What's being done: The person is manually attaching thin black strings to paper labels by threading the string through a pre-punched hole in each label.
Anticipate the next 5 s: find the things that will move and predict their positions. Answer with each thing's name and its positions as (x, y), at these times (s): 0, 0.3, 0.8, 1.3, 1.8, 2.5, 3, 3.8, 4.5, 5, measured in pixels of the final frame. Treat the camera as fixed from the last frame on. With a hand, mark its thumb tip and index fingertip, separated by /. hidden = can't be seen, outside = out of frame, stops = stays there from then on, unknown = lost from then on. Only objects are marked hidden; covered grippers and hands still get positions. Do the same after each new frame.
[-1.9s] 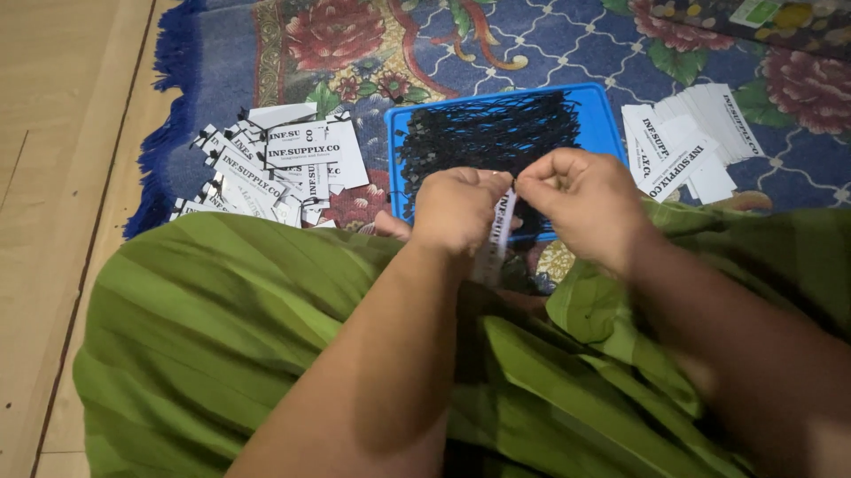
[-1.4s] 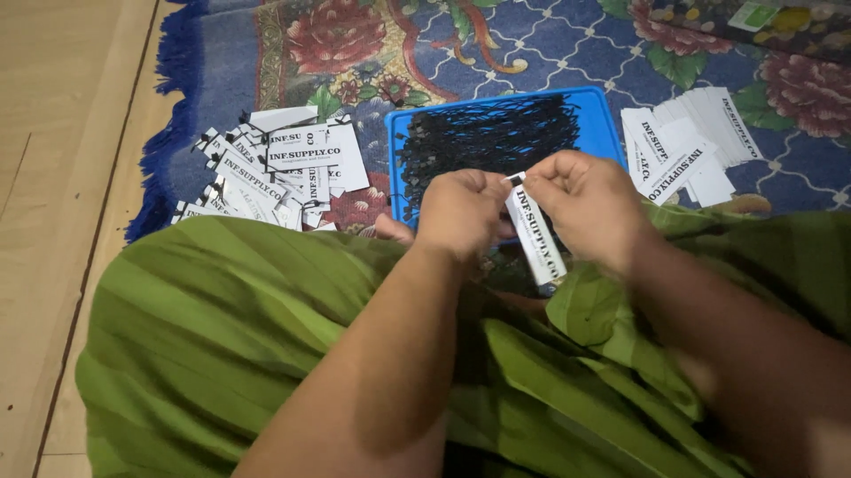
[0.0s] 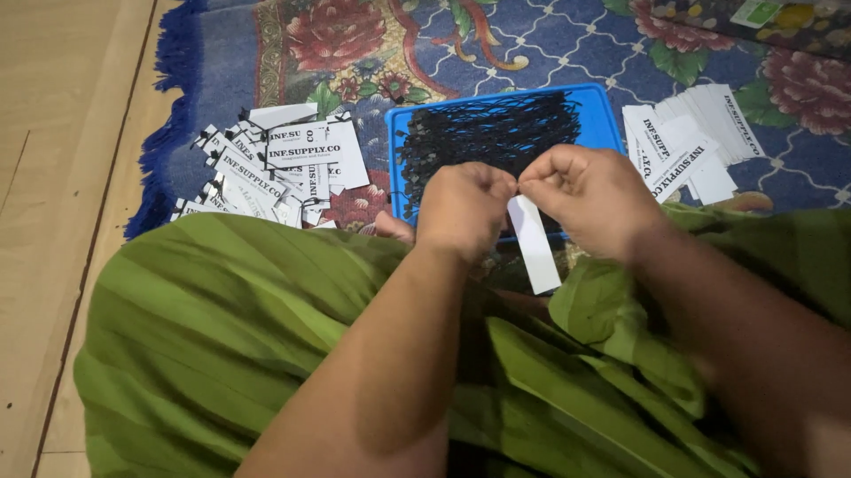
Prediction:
white printed paper label: (533, 242) (539, 234) (540, 234) (528, 236) (506, 228) (529, 249) (550, 233) (551, 226) (559, 193) (404, 127)
thin black string: (516, 189) (524, 182) (531, 180) (522, 181) (505, 185) (509, 183) (512, 182) (525, 178) (548, 140) (362, 98)
left hand: (504, 187)/(509, 192) (508, 179)/(516, 187) (520, 172)/(519, 187) (507, 180)/(511, 181) (497, 171)/(500, 183) (523, 196)/(526, 202) (499, 173)/(508, 182) (512, 185)/(520, 177) (543, 221)/(545, 217) (408, 149)/(414, 147)
right hand: (536, 190)/(528, 188) (546, 186)/(538, 192) (545, 175)/(537, 188) (536, 179)/(533, 194) (516, 196)/(516, 197) (527, 182)/(523, 190) (528, 194)/(519, 181) (544, 186)/(538, 186) (564, 139)/(573, 130) (523, 226)/(523, 211)

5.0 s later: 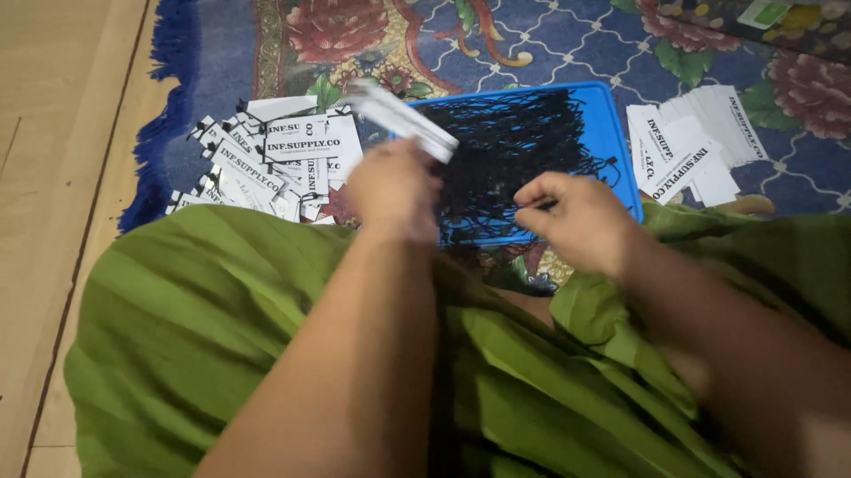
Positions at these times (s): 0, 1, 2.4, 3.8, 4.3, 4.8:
white printed paper label: (404, 121) (291, 165) stops
white printed paper label: (681, 169) (681, 169) (681, 169) (681, 169) (681, 169) (690, 151)
thin black string: hidden (513, 229) (508, 213) (529, 176) (538, 192) hidden
left hand: (408, 144)/(414, 142) (468, 221)/(470, 230) (491, 216)/(489, 226) (435, 182)/(444, 187) (533, 213)/(539, 210) (529, 203)/(523, 190)
right hand: (524, 224)/(524, 209) (523, 236)/(519, 236) (509, 238)/(516, 224) (604, 165)/(607, 166) (542, 176)/(526, 189) (669, 165)/(705, 190)

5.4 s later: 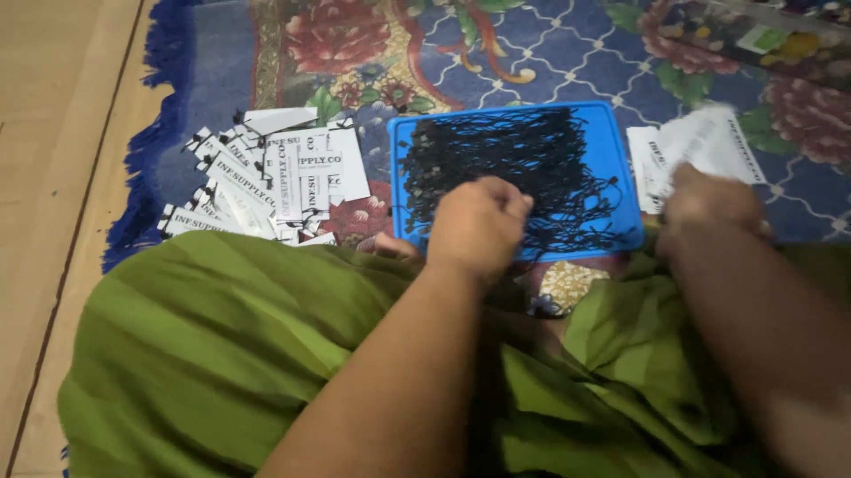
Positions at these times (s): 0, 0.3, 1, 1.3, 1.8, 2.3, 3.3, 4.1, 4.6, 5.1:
white printed paper label: (691, 157) (522, 200) (537, 253) (529, 252) (540, 251) (549, 244) (524, 242) (506, 243) (525, 235) (531, 236)
thin black string: hidden hidden (521, 200) (520, 200) (522, 200) hidden hidden hidden (532, 182) (535, 178)
left hand: (522, 202)/(518, 207) (505, 168)/(501, 174) (532, 214)/(530, 208) (516, 223)/(517, 217) (524, 219)/(526, 207) (502, 187)/(519, 190) (538, 195)/(529, 184) (508, 183)/(512, 186) (517, 185)/(522, 178) (526, 181)/(522, 173)
right hand: (685, 170)/(696, 190) (543, 213)/(550, 217) (527, 210)/(527, 207) (534, 203)/(534, 199) (533, 202)/(541, 209) (542, 198)/(539, 199) (536, 184)/(535, 190) (554, 172)/(548, 139) (539, 184)/(531, 176) (535, 186)/(536, 182)

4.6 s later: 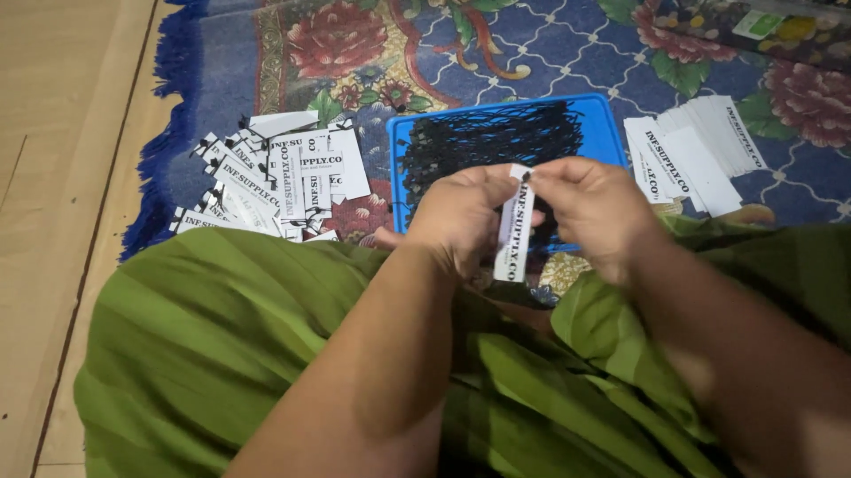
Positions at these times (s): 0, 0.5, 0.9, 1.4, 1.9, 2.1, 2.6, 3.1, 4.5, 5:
thin black string: (527, 177) (530, 173) (524, 174) (518, 176) (539, 168) (520, 177) (537, 176) hidden hidden (512, 208)
left hand: (513, 180)/(518, 174) (520, 176)/(518, 169) (524, 192)/(515, 181) (519, 186)/(500, 167) (531, 171)/(526, 174) (523, 188)/(505, 181) (523, 179)/(521, 176) (517, 179)/(507, 177) (502, 223)/(504, 217) (532, 241)/(508, 224)
right hand: (533, 178)/(526, 171) (530, 180)/(531, 177) (521, 194)/(528, 191) (528, 178)/(536, 186) (538, 170)/(531, 168) (522, 192)/(524, 191) (543, 181)/(543, 181) (533, 184)/(528, 182) (514, 215)/(514, 214) (526, 214)/(525, 212)

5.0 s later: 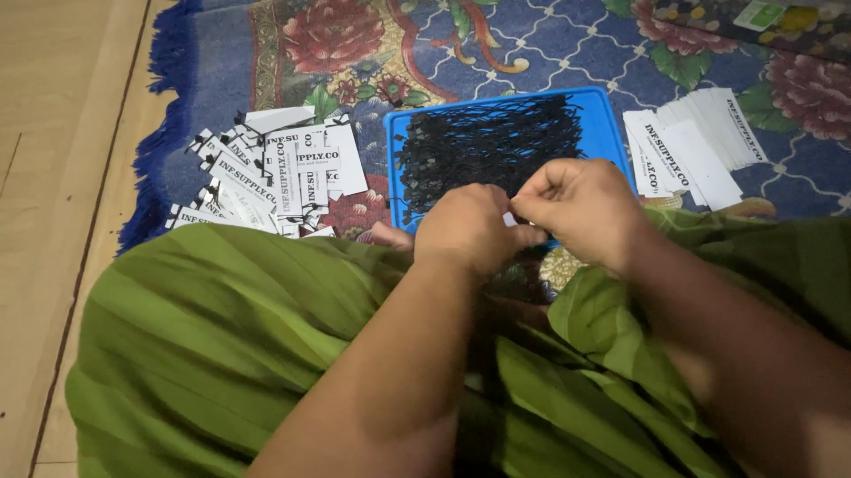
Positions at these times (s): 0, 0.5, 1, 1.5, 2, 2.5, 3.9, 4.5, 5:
white printed paper label: (511, 222) (516, 212) (483, 232) (517, 146) (373, 111) (294, 158) stops
thin black string: (509, 204) (516, 204) (517, 154) (519, 101) (333, 79) (255, 156) stops
thin black string: hidden hidden hidden hidden hidden hidden (528, 195) (536, 218) (493, 179)
left hand: (529, 237)/(505, 220) (530, 218)/(512, 208) (489, 181)/(480, 192) (491, 162)/(492, 189) (392, 160)/(406, 157) (497, 216)/(494, 196) (513, 180)/(524, 184) (407, 139)/(425, 143) (376, 150)/(389, 155)
right hand: (524, 210)/(522, 208) (524, 196)/(524, 194) (500, 211)/(501, 209) (518, 173)/(523, 187) (523, 210)/(527, 201) (533, 218)/(538, 220) (513, 216)/(505, 201) (535, 232)/(538, 229) (591, 173)/(590, 180)

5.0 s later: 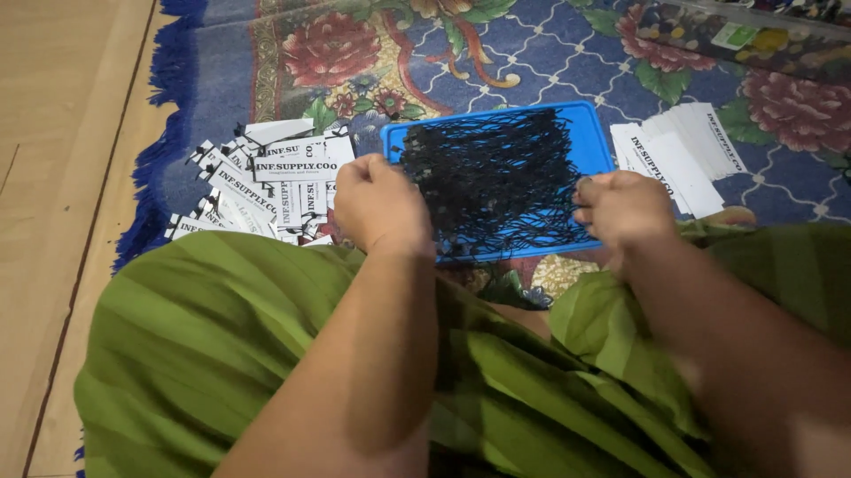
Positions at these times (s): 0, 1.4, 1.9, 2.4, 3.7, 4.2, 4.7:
white printed paper label: (686, 175) (686, 175) (688, 174) (689, 173) (524, 247) (540, 258) (547, 256)
thin black string: (489, 189) (516, 200) hidden hidden hidden (526, 216) (523, 214)
left hand: (376, 160)/(388, 165) (523, 216)/(521, 217) (527, 222)/(528, 227) (511, 198)/(508, 208) (497, 211)/(499, 208) (509, 215)/(517, 221) (521, 219)/(532, 217)
right hand: (583, 184)/(582, 190) (522, 193)/(510, 197) (575, 208)/(580, 198) (689, 196)/(731, 205) (553, 228)/(551, 228) (541, 225)/(540, 223) (540, 221)/(542, 222)

